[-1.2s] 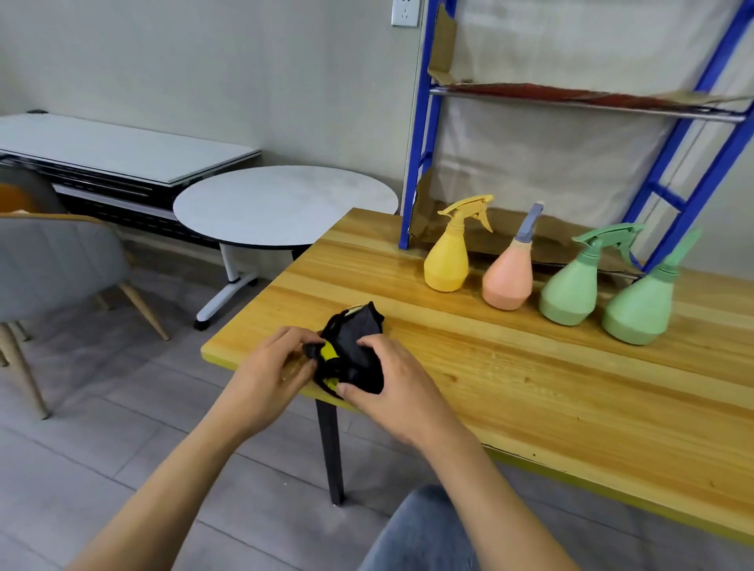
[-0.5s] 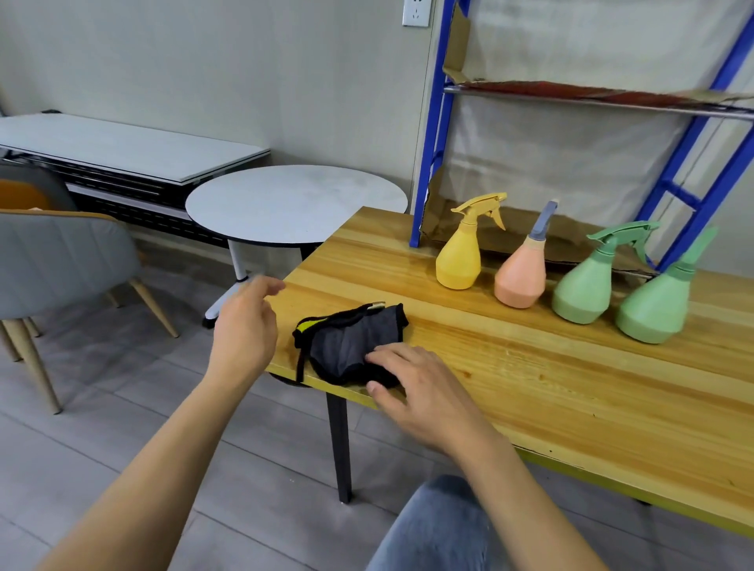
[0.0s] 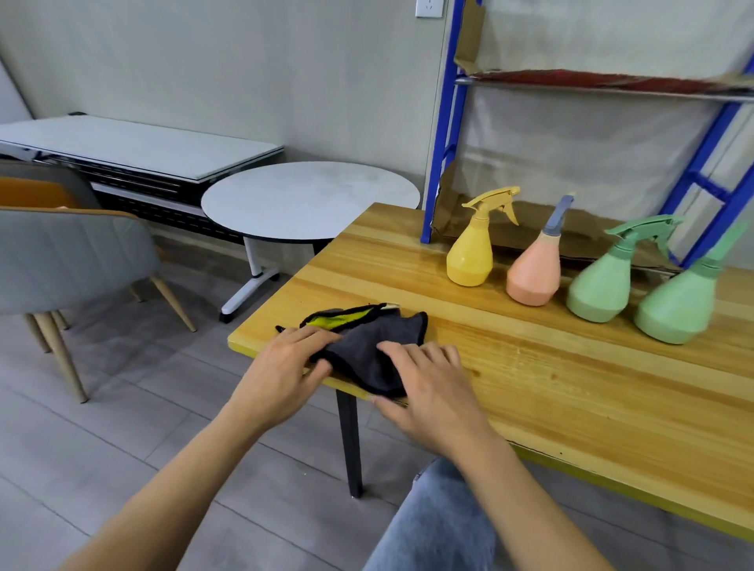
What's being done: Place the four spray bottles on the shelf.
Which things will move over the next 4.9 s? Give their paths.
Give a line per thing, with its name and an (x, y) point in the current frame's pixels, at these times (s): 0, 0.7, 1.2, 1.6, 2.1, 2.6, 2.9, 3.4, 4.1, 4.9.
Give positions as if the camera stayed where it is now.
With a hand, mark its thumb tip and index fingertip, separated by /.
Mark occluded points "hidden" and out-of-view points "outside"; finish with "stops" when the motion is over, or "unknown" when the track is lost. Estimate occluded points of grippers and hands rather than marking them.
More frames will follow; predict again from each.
dark gray and yellow cloth: (363, 344) (348, 342) (346, 353) (346, 341) (323, 344) stops
yellow spray bottle: (471, 248) (471, 248) (471, 248) (471, 248) (471, 248) (471, 248) (476, 253) (489, 210) (612, 1) (591, 33)
pink spray bottle: (537, 265) (537, 265) (537, 265) (537, 265) (537, 265) (537, 265) (532, 262) (554, 227) (716, 6) (669, 35)
left hand: (327, 356)/(341, 345) (322, 312)/(318, 308) (351, 378)/(360, 322) (342, 340)/(355, 308) (390, 282)/(402, 266) (475, 251)/(450, 218) (486, 262)/(465, 233) (509, 219)/(482, 185) outside (610, 44)/(579, 10)
right hand: (371, 396)/(382, 347) (389, 328)/(377, 317) (383, 336)/(378, 329) (362, 355)/(371, 320) (485, 290)/(489, 273) (525, 264)/(564, 242) (522, 259)/(558, 244) (546, 231)/(583, 198) outside (665, 26)/outside

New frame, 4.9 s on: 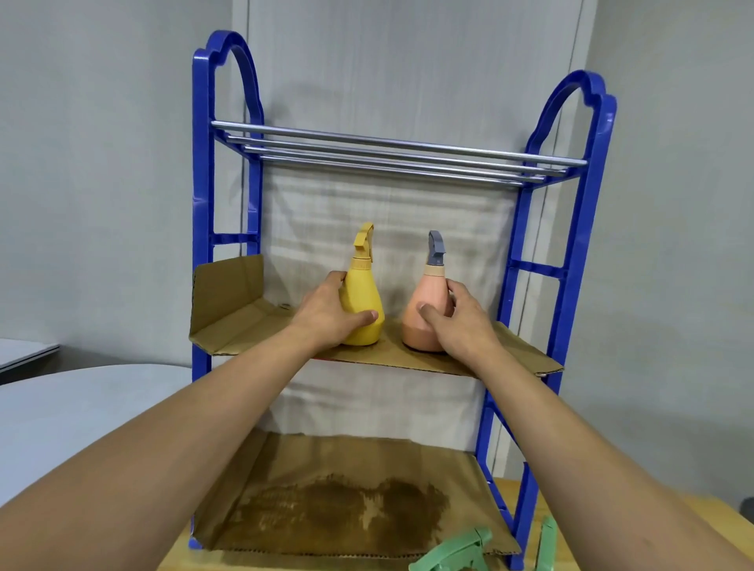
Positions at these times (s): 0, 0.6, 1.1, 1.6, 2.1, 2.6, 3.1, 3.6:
green spray bottle: (445, 559) (445, 559) (445, 559) outside (358, 549) (333, 473) (344, 470) (342, 478)
green spray bottle: (547, 556) (547, 556) (547, 556) outside (443, 519) (415, 474) (409, 473) (407, 482)
left hand: (377, 313)/(346, 274) (375, 381)/(373, 348) outside outside outside/(352, 526) (355, 488)/(326, 454) (368, 484)/(335, 452) (350, 504)/(325, 453)
right hand: (421, 302)/(445, 277) (470, 353)/(475, 323) outside outside (439, 525)/(455, 498) (409, 477)/(426, 457) (402, 473)/(422, 450) (412, 491)/(438, 454)

